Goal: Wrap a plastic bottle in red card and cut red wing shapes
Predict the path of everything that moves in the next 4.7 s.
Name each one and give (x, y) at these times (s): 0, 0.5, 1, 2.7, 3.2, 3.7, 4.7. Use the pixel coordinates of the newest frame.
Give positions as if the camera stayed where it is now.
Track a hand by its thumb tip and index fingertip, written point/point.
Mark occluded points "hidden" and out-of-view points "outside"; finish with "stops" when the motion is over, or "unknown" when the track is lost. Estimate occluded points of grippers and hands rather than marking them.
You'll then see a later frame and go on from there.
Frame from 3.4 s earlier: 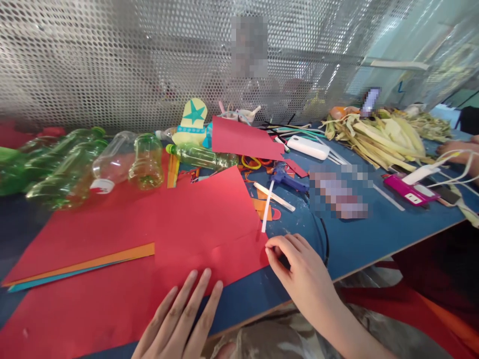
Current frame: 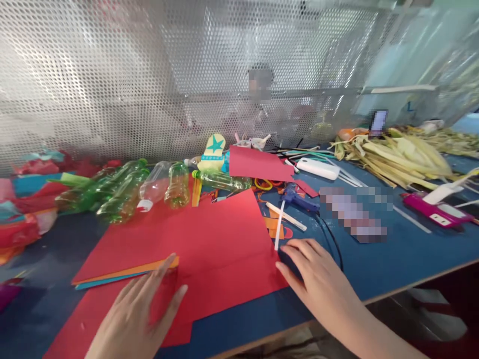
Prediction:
large red card sheet: (228, 252) (215, 271) (196, 236) (199, 211) (193, 210) (188, 209) (177, 204)
small red card piece: (258, 165) (258, 165) (258, 165) (258, 165) (256, 153) (263, 129) (273, 156)
right hand: (282, 262)/(279, 254) (279, 275)/(273, 269) (275, 220)/(267, 204) (249, 210)/(237, 193) (257, 164)/(261, 158) (274, 148)/(274, 141) (264, 192)/(276, 197)

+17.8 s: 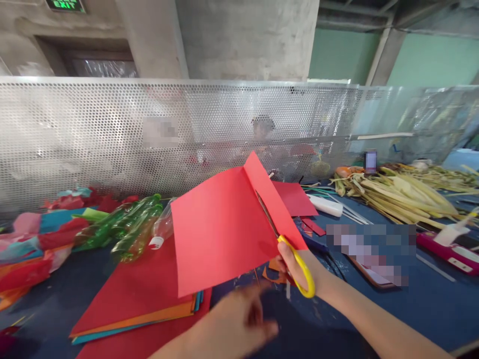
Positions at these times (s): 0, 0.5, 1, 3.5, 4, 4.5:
large red card sheet: (228, 225) (223, 237) (215, 274) (219, 269) (227, 271) (226, 270)
yellow-handled scissors: (281, 240) (274, 259) (274, 273) hidden (277, 276) (277, 275)
right hand: (272, 241)/(285, 268) (271, 263)/(286, 286) (273, 287)/(263, 296) unknown

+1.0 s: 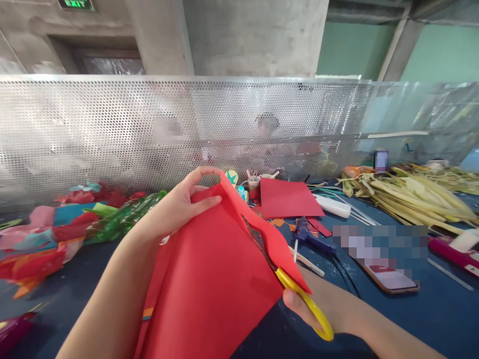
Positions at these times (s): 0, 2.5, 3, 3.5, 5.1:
large red card sheet: (221, 271) (224, 267) (233, 269) (232, 268) (233, 273)
left hand: (225, 196)/(223, 175) (219, 202)/(228, 189) (230, 211)/(238, 194) (230, 211)/(238, 192) (231, 226)/(244, 197)

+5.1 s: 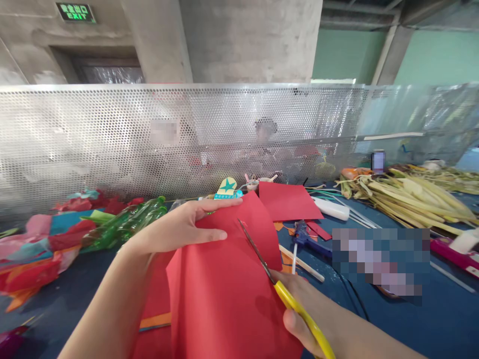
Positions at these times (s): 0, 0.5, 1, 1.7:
large red card sheet: (231, 281) (227, 283) (227, 285) (222, 287)
left hand: (229, 233)/(241, 203) (231, 242)/(244, 206) (231, 244)/(245, 205) (228, 251)/(245, 206)
right hand: (282, 320)/(246, 300) (281, 318)/(244, 295) (291, 316)/(257, 315) unknown

